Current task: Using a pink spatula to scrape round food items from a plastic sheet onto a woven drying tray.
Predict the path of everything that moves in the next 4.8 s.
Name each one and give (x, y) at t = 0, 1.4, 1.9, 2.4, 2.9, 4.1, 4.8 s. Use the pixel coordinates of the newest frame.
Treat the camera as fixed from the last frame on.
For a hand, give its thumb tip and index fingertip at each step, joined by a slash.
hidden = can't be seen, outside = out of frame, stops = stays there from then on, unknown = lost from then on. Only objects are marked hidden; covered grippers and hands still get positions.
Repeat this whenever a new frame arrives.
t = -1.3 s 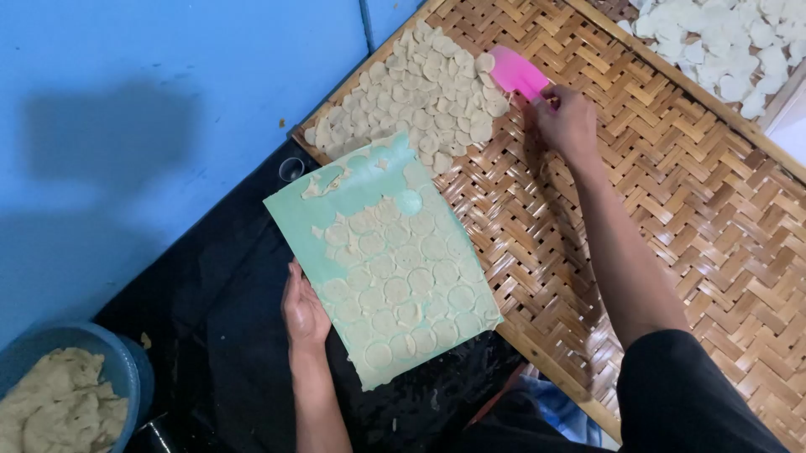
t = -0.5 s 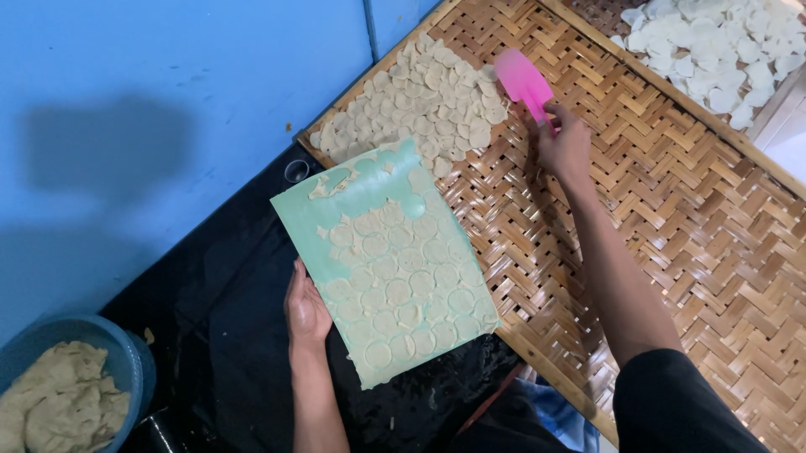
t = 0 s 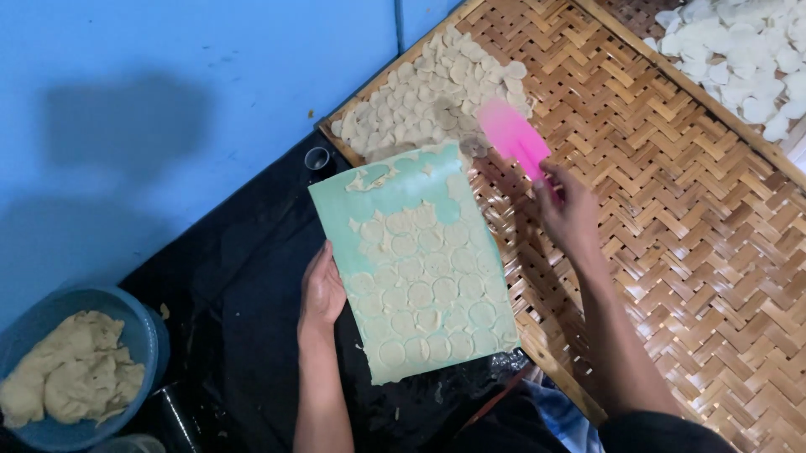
pink spatula: (518, 138) (487, 167) (479, 176) (480, 174) (464, 190) (481, 168) (498, 154)
green plastic sheet with dough: (413, 260) (411, 232) stops
round dough piece: (458, 187) (439, 150) (438, 152) (438, 151) (438, 151) (436, 153) (455, 127)
left hand: (326, 243)/(346, 230) (329, 213)/(342, 207) (330, 213)/(342, 209) stops
right hand: (540, 182)/(543, 168) (503, 200)/(512, 190) (502, 204)/(508, 197) (509, 207)/(509, 191) (506, 216)/(497, 203) (502, 199)/(504, 186) (525, 194)/(521, 182)

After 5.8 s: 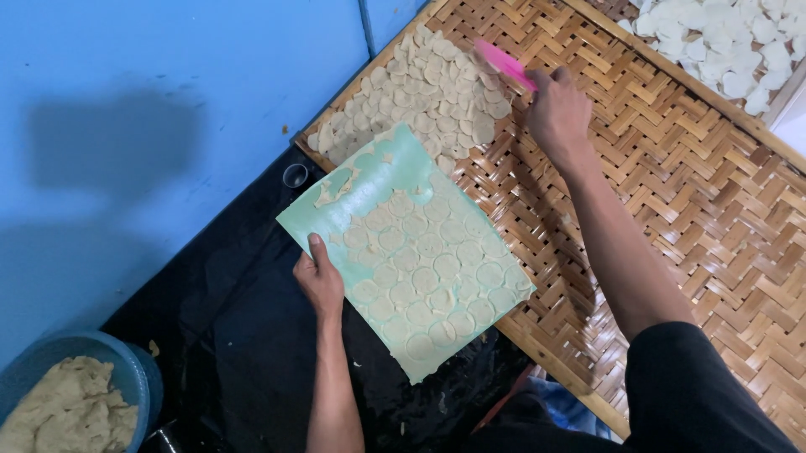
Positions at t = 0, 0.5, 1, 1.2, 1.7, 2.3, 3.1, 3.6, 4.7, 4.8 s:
pink spatula: (506, 65) (492, 134) (492, 197) (487, 199) (480, 198) (507, 127) (491, 46) (488, 78) (508, 217) (510, 214)
round dough piece: hidden hidden (441, 186) (441, 187) (441, 184) (471, 107) (465, 41) hidden (469, 46) (469, 46)
right hand: (542, 91)/(530, 73) (520, 174)/(524, 155) (516, 231)/(522, 216) (513, 230)/(517, 218) (508, 226)/(511, 215) (534, 163)/(534, 151) (531, 68)/(514, 50) (518, 123)/(521, 105) (538, 246)/(542, 233) (540, 245)/(544, 233)

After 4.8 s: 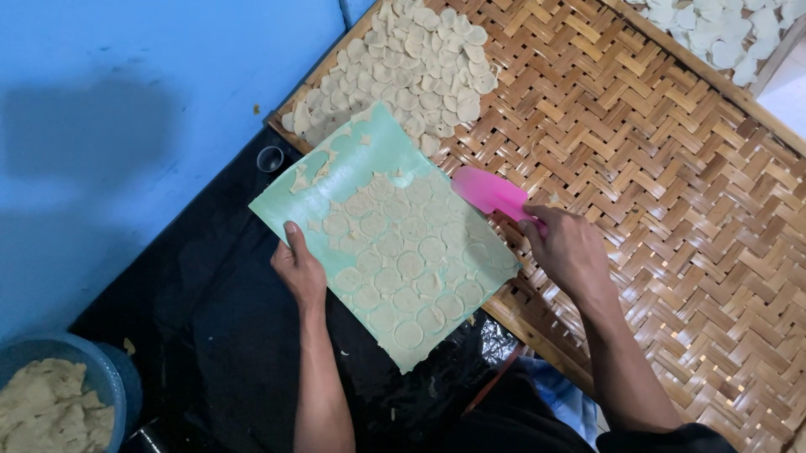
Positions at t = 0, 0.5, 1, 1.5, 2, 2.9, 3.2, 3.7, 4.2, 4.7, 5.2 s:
pink spatula: (494, 195) (482, 194) (481, 187) (463, 184) (415, 177) (400, 195) (395, 169) (406, 198) (419, 211) (407, 198) (399, 157)
right hand: (524, 226)/(529, 213) (511, 222)/(514, 210) (513, 224)/(512, 214) (498, 218)/(500, 200) (465, 202)/(451, 187) (448, 221)/(438, 204) (444, 201)/(433, 181) (449, 227)/(442, 210) (461, 238)/(455, 219) (448, 226)/(443, 208) (437, 194)/(434, 174)

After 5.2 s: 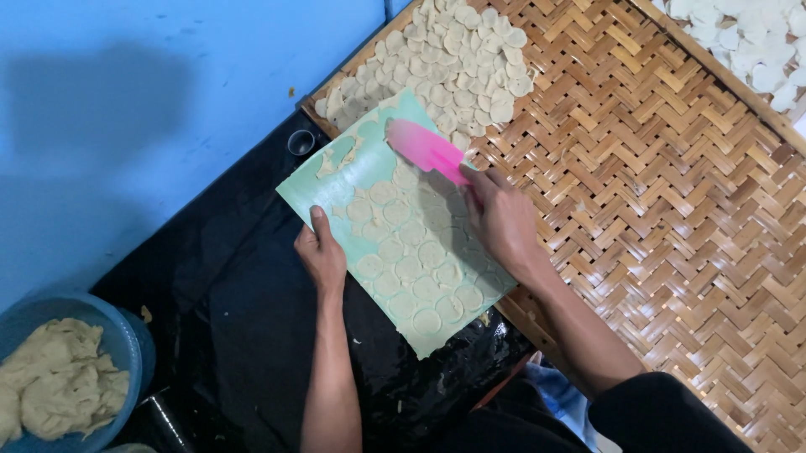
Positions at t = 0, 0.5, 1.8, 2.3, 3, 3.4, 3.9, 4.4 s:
pink spatula: (429, 151) (437, 170) (448, 179) (464, 156) (557, 69) (571, 62) (436, 198) (438, 189)
round dough piece: hidden (406, 178) (405, 179) (421, 140) (525, 50) stops
right hand: (464, 191)/(462, 170) (478, 200)/(472, 184) (487, 205)/(483, 190) (498, 198)/(490, 185) (577, 101)/(582, 95) (592, 102)/(595, 87) (485, 223)/(476, 208) (482, 218)/(476, 203)

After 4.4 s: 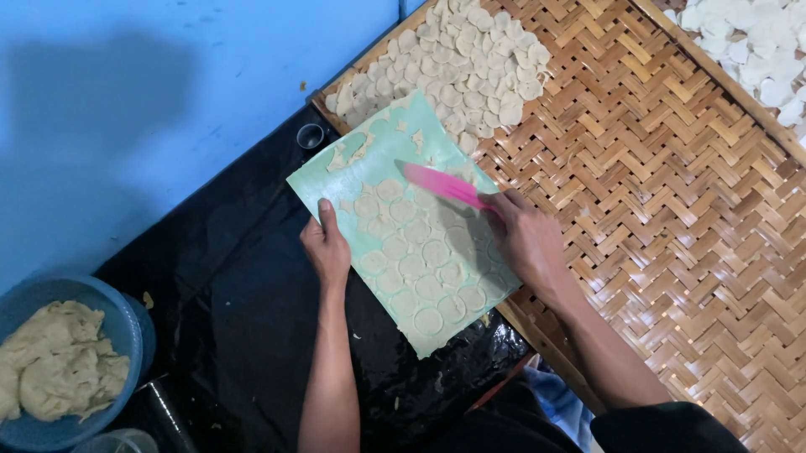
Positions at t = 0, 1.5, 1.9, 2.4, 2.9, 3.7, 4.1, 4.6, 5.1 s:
pink spatula: (446, 186) (455, 167) (579, 76) (584, 88) (574, 83) (432, 198) (413, 210) (413, 193) (441, 161)
round dough piece: (389, 190) (410, 148) (544, 52) (548, 66) (537, 66) stops
right hand: (489, 217)/(483, 202) (491, 204)/(485, 199) (594, 124)/(597, 116) (598, 120)/(605, 114) (594, 120)/(599, 112) (476, 225)/(471, 210) (463, 234)/(454, 219) (459, 220)/(454, 205) (474, 202)/(473, 191)

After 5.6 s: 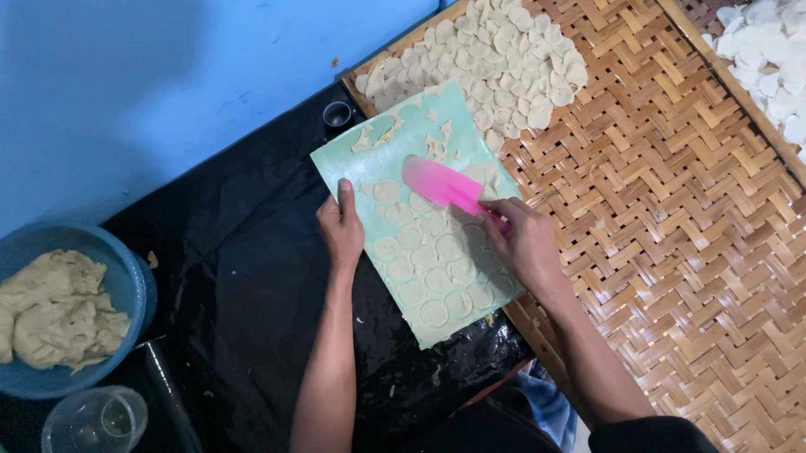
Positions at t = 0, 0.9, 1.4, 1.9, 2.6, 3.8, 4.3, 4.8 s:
pink spatula: (447, 187) (508, 131) (565, 6) outside (518, 114) (465, 184) (571, 43) outside
green plastic sheet with dough: (422, 211) (433, 214) (441, 218) (446, 219) (434, 208) (432, 193) (436, 196) (441, 198)
round dough piece: (385, 191) (474, 107) outside outside stops
round dough piece: hidden (425, 201) (429, 200) (431, 199) (427, 187) (422, 170) (536, 13) outside
left hand: (346, 186)/(360, 183) (350, 181)/(363, 185) (356, 181)/(367, 186) (356, 181)/(368, 183) (354, 155)/(364, 168) (351, 143)/(361, 145) (353, 141)/(363, 151) (356, 142)/(366, 155)
right hand: (486, 219)/(482, 204) (534, 180)/(533, 171) (576, 43)/(587, 34) (581, 18)/(582, 9) (546, 163)/(549, 148) (501, 219)/(496, 206) (587, 84)/(589, 82) (586, 23)/(591, 20)

